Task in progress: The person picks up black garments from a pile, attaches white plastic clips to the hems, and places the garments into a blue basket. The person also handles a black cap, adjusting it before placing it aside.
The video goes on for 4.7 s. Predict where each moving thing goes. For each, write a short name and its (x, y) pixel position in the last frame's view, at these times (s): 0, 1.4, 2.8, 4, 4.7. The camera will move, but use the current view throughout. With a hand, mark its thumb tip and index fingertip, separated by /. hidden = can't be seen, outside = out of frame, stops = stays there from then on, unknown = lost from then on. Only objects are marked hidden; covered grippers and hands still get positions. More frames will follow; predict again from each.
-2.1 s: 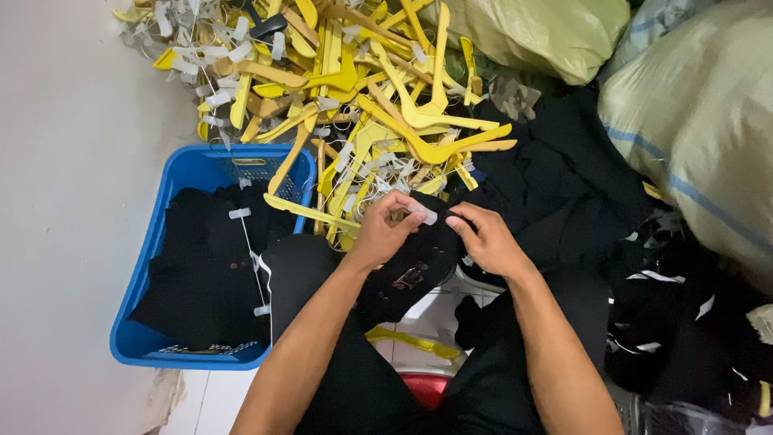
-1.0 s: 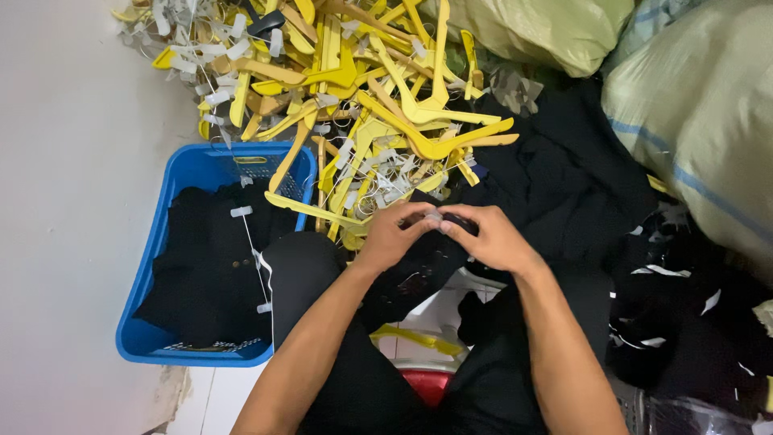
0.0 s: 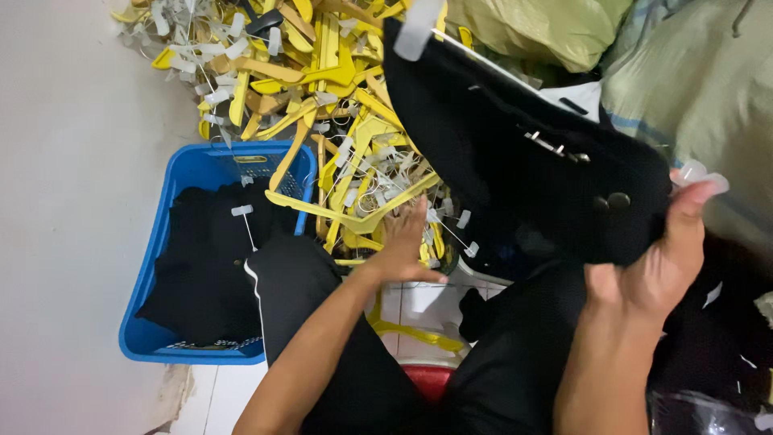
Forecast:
black shorts with gold buttons: (531, 181) (502, 188) (285, 192) (158, 261) (185, 261)
white clip hanger: (562, 97) (581, 129) (392, 136) (207, 225) (225, 248)
left hand: (443, 274)/(424, 195) (373, 236)/(336, 197) (120, 180)/(154, 161) (184, 290)/(193, 293) (210, 299)/(235, 328)
right hand: (711, 201)/(659, 190) (594, 191)/(578, 181) (431, 238)/(416, 220) (185, 316)/(197, 292) (365, 287)/(362, 275)

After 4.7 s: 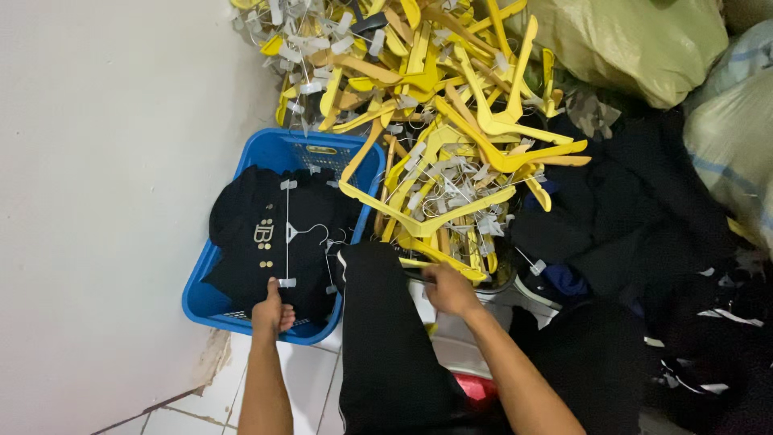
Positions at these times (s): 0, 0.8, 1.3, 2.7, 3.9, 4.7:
yellow hanger: (431, 329) (468, 300) (441, 270) (464, 233) (473, 223) (516, 204)
left hand: (274, 278)/(291, 309) (453, 265)/(446, 256) (461, 234)/(456, 242) (464, 248)/(449, 245) (467, 241)/(457, 258) (485, 227)/(484, 236)
right hand: (428, 287)/(424, 275) (490, 270)/(498, 294) (558, 223)/(524, 240) (509, 275)/(517, 275) (475, 328)/(483, 317) (530, 245)/(528, 214)

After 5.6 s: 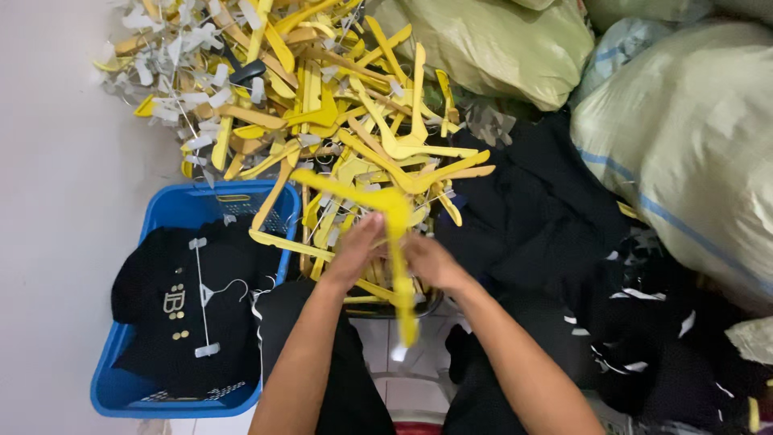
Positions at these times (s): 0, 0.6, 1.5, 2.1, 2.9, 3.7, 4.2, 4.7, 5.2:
yellow hanger: (393, 204) (383, 208) (387, 199) (362, 196) stops
plain black garment: (519, 217) (524, 229) (469, 250) (454, 235) (436, 240) (446, 239) (450, 244) (441, 247) (434, 253)
left hand: (373, 223)/(390, 223) (380, 222)/(378, 218) (403, 215)/(410, 233) (390, 224)/(393, 218) (412, 253)/(407, 226) (403, 240)/(405, 211) (415, 239)/(403, 207) (379, 215)/(377, 209) (391, 219)/(389, 212)
right hand: (402, 247)/(391, 244) (495, 268)/(529, 249) (411, 306)/(393, 302) (476, 210)/(469, 228) (448, 221)/(434, 228) (425, 260)/(430, 209) (489, 207)/(487, 195) (499, 215)/(509, 199) (418, 239)/(422, 211)

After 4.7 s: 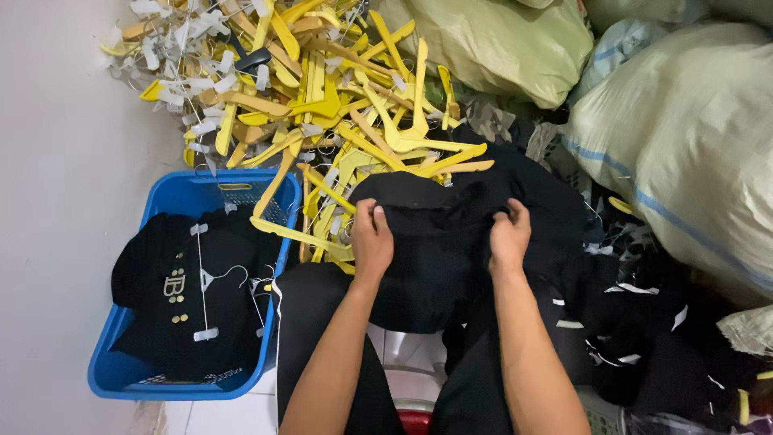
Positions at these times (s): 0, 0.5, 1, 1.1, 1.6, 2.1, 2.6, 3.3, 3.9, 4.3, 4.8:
yellow hanger: (331, 193) (331, 193) (323, 208) (325, 200) (336, 190) (321, 241) stops
left hand: (379, 209)/(377, 203) (391, 213)/(389, 206) (373, 213)/(366, 193) (374, 209)/(368, 190) (323, 201)/(302, 188) (416, 230)/(411, 227) (410, 229)/(405, 229) (407, 223)/(400, 219) (414, 239)/(405, 216) (412, 236)/(405, 216) (407, 221)/(399, 232)
right hand: (500, 210)/(509, 195) (418, 233)/(423, 206) (453, 205)/(456, 197) (452, 208)/(456, 199) (458, 208)/(455, 208) (430, 221)/(423, 218) (414, 239)/(418, 233) (415, 230)/(415, 228) (420, 234)/(420, 232) (418, 231)/(420, 226) (413, 227)/(414, 226)

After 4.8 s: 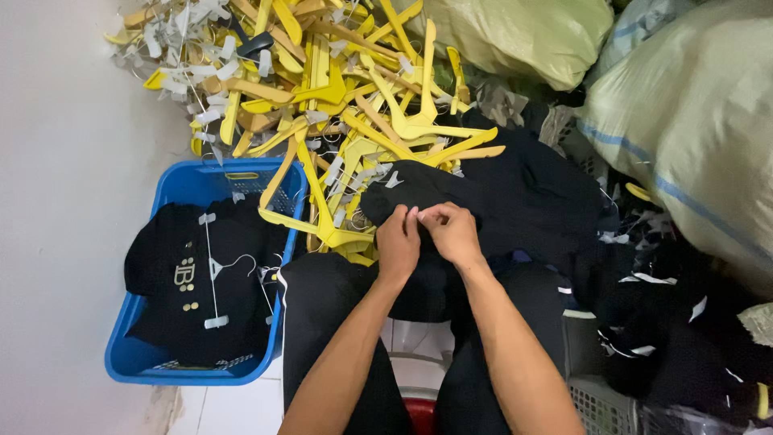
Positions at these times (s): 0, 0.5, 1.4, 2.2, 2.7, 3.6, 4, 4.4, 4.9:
plain black garment: (442, 227) (442, 229) (440, 227) (439, 228) (439, 230) (452, 233) (411, 232) (421, 232) (422, 236)
left hand: (414, 209)/(406, 221) (416, 211)/(408, 219) (414, 209)/(404, 221) (415, 215)/(407, 229) (420, 216)/(409, 228) (415, 261)/(436, 254) (316, 194)/(331, 194) (404, 227)/(395, 204) (396, 223)/(402, 223)
right hand: (421, 216)/(423, 214) (421, 215)/(424, 217) (422, 210)/(425, 212) (422, 217)/(422, 219) (424, 211)/(425, 215) (497, 194)/(496, 195) (464, 205)/(464, 203) (431, 204)/(440, 211) (415, 221)/(418, 219)

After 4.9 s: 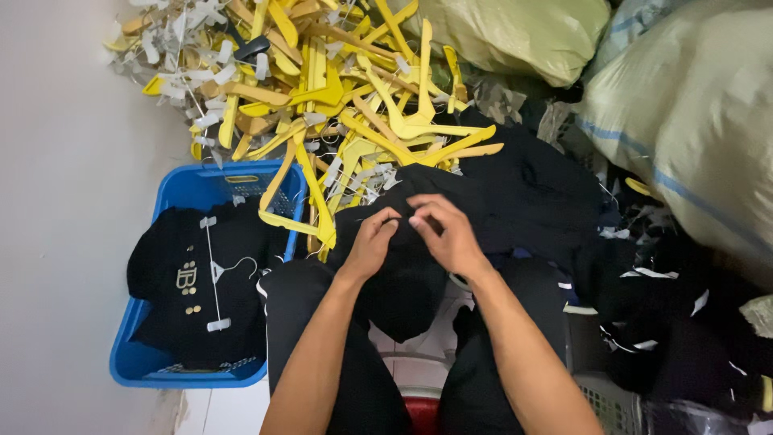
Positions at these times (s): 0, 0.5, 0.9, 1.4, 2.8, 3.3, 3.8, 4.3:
left hand: (397, 223)/(402, 223) (426, 241)/(405, 241) (433, 243)/(420, 244) (414, 220)/(411, 209) (396, 218)/(400, 215) (398, 213)/(401, 234) (396, 219)/(397, 233) (380, 207)/(382, 222)
right hand: (415, 221)/(418, 219) (429, 212)/(431, 217) (442, 203)/(448, 205) (430, 220)/(430, 217) (410, 228)/(410, 215) (404, 228)/(404, 221) (405, 246)/(396, 237) (396, 260)/(389, 253)

